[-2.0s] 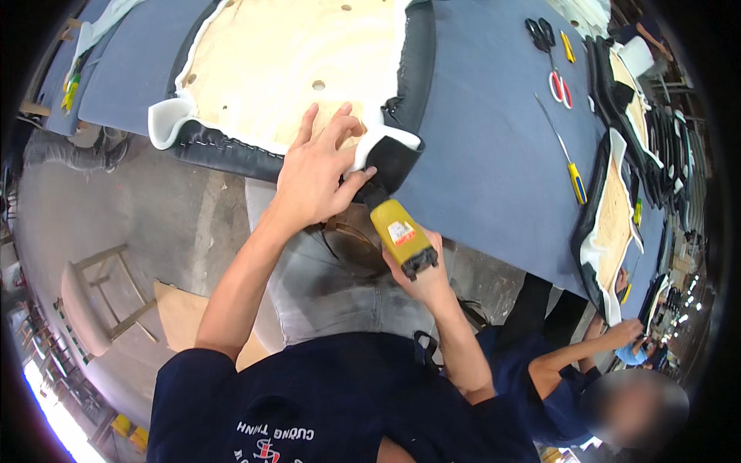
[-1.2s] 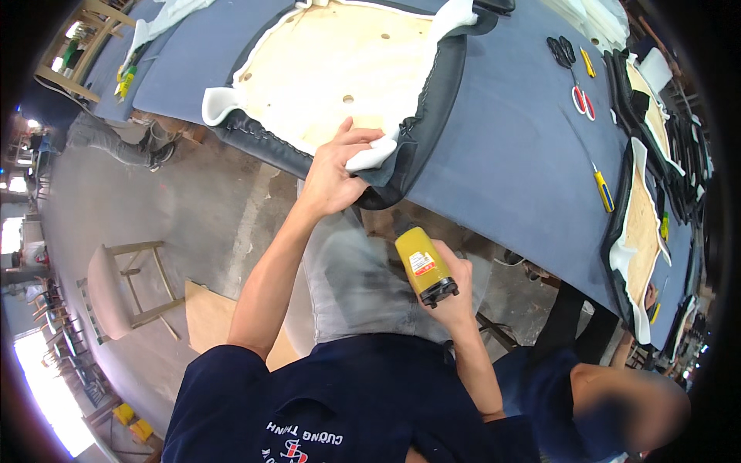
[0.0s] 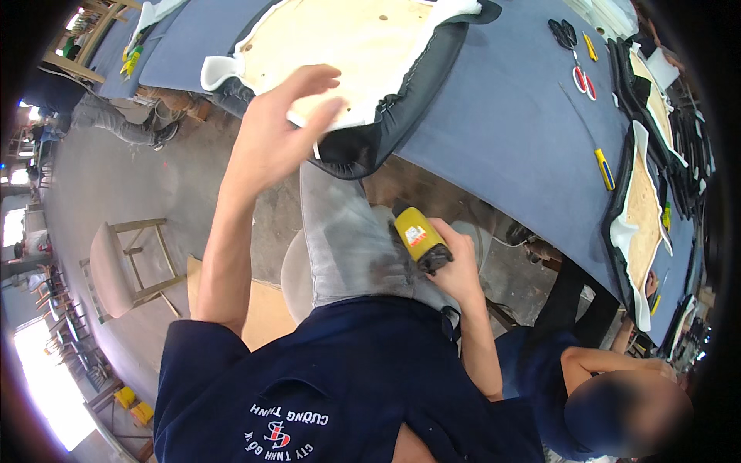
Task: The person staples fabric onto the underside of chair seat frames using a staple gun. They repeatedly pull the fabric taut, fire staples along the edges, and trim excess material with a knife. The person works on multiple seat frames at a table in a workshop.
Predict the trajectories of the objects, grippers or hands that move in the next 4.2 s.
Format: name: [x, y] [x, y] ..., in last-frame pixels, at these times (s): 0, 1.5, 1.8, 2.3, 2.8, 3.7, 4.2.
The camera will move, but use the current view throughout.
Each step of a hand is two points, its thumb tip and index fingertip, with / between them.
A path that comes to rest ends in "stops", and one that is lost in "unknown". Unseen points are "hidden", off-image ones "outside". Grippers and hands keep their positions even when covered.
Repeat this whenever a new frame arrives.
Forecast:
black upholstered seat with plywood underside and white padding: [342, 56] [325, 49] [319, 63] [319, 69] [313, 58] [297, 59] [310, 59]
yellow and black pneumatic staple gun: [419, 237] [386, 214] [400, 237] [388, 210] [413, 198] [492, 212] [555, 211]
left hand: [360, 116]/[336, 92] [332, 149]/[329, 134] [349, 156]/[324, 146] [342, 153]/[333, 156] [347, 139]/[330, 138] [347, 142]/[338, 136] [342, 166]/[339, 156]
right hand: [417, 256]/[419, 226] [384, 236]/[387, 207] [394, 251]/[397, 221] [381, 235]/[385, 208] [398, 217]/[406, 193] [471, 227]/[486, 208] [540, 220]/[546, 224]

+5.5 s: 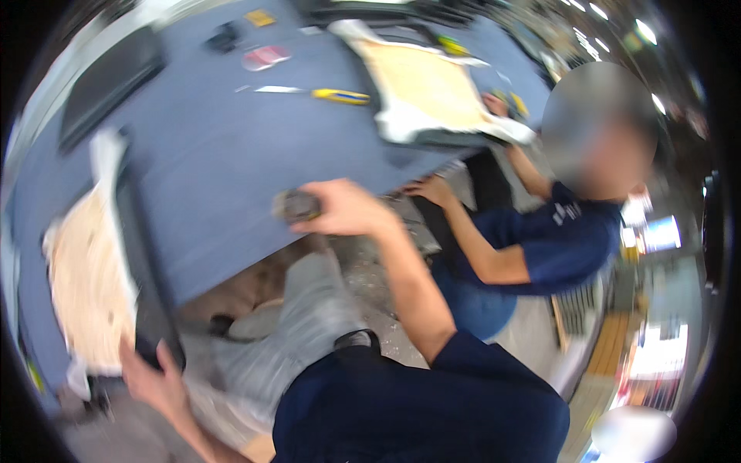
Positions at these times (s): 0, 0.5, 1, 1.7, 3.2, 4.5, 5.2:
black upholstered seat with plywood underside and white padding: [95, 278] [123, 275] [136, 257] [136, 268] [129, 245] [57, 167] [110, 226]
yellow and black pneumatic staple gun: [299, 207] [291, 200] [313, 262] [268, 328] [261, 326] [301, 160] [297, 148]
left hand: [156, 344]/[128, 334] [199, 293]/[197, 302] [208, 318]/[197, 321] [209, 310]/[198, 316] [193, 293]/[186, 298] unknown
right hand: [299, 229]/[302, 201] [290, 226]/[296, 201] [304, 287]/[298, 263] [278, 339]/[270, 324] [276, 344]/[263, 318] [295, 195]/[297, 160] [300, 164]/[303, 146]

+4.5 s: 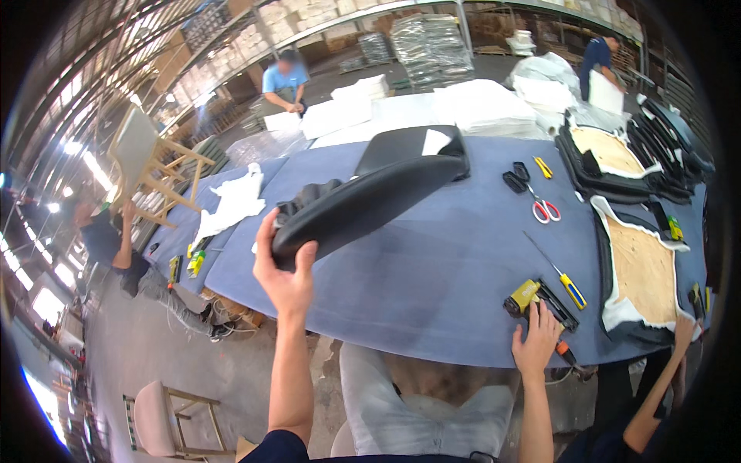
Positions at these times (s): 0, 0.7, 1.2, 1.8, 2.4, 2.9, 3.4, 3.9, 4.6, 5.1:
black upholstered seat with plywood underside and white padding: [368, 203] [370, 266] [363, 264] [365, 260] [335, 318] [376, 257] stops
left hand: [313, 243]/[273, 217] [330, 357]/[351, 352] [305, 383]/[313, 378] [364, 340]/[386, 343] [263, 382]/[278, 372] [352, 334]/[349, 353] [285, 434]/outside [277, 414]/[322, 461] [272, 421]/[318, 457] outside
right hand: [521, 328]/[534, 303] [534, 306]/[542, 294] [532, 309]/[540, 294] [531, 307]/[538, 292] [535, 309]/[542, 294] [536, 306]/[543, 291] stops

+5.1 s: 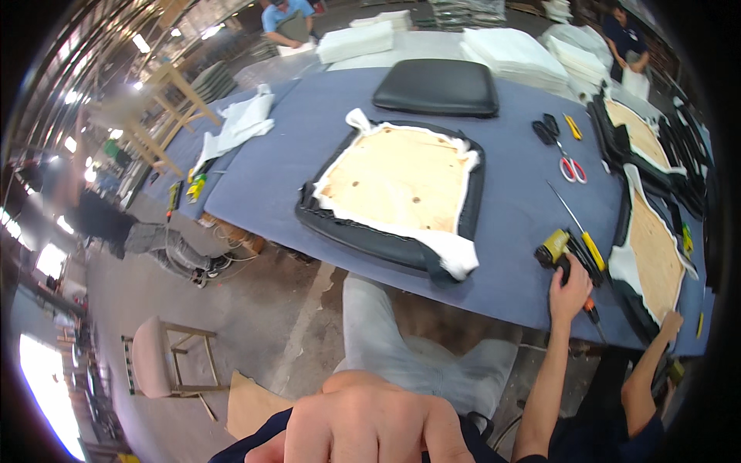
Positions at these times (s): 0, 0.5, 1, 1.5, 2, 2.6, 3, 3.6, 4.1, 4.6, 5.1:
left hand: outside outside outside outside outside [285, 356]/[344, 364] [404, 332]/[399, 333] [410, 332]/[404, 335] [438, 263]/[421, 215] [439, 276]/[436, 230] [450, 275]/[451, 249]

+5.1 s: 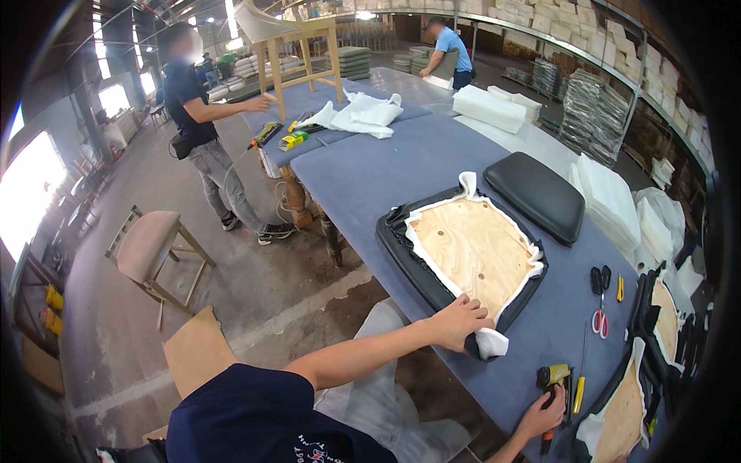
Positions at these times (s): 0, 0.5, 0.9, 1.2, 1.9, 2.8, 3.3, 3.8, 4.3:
black upholstered seat with plywood underside and white padding: [470, 252] [476, 258] [473, 255] [472, 285] [467, 291] stops
left hand: [468, 351]/[483, 331] [463, 353]/[479, 326] [472, 365]/[476, 350] [450, 409]/[460, 393] [457, 422]/[471, 402] [443, 421]/[471, 401] [446, 425]/[467, 405] stops
right hand: [549, 396]/[559, 388] [547, 394]/[556, 387] [546, 394]/[556, 386] [549, 396]/[558, 388] [476, 417]/[471, 406] [471, 417]/[460, 418] [471, 415]/[456, 424] [469, 412]/[455, 410] [462, 415]/[456, 407]

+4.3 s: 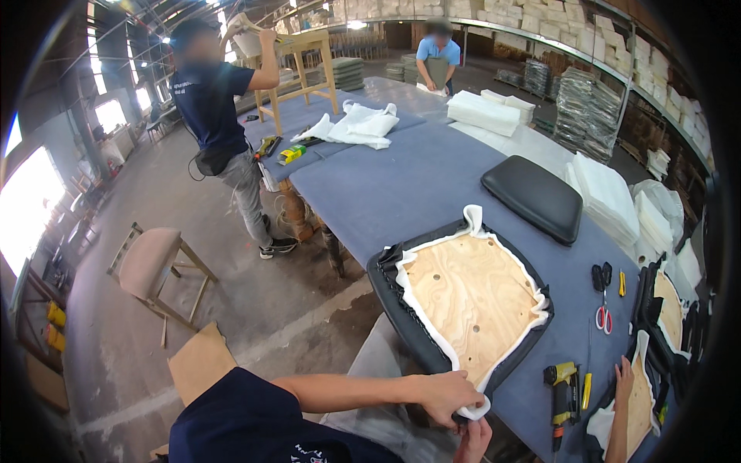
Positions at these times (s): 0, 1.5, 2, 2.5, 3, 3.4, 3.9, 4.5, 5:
black upholstered seat with plywood underside and white padding: [469, 299] [468, 309] [470, 304] [505, 254] [475, 286] [465, 295] [458, 299] [472, 299] [468, 294]
left hand: [453, 430]/[475, 407] [476, 430]/[487, 416] [493, 425]/[499, 415] [427, 264]/[429, 223] [489, 387]/[511, 367] [489, 400]/[505, 391] [468, 413]/[480, 404] [432, 379]/[433, 373] [428, 371]/[432, 368]
right hand: [470, 417]/[465, 410] [517, 425]/[503, 425] [531, 435]/[516, 438] [520, 408]/[498, 420] [522, 381]/[504, 354] [519, 411]/[507, 393] [489, 411]/[515, 387] [420, 387]/[432, 375] [422, 383]/[434, 376]

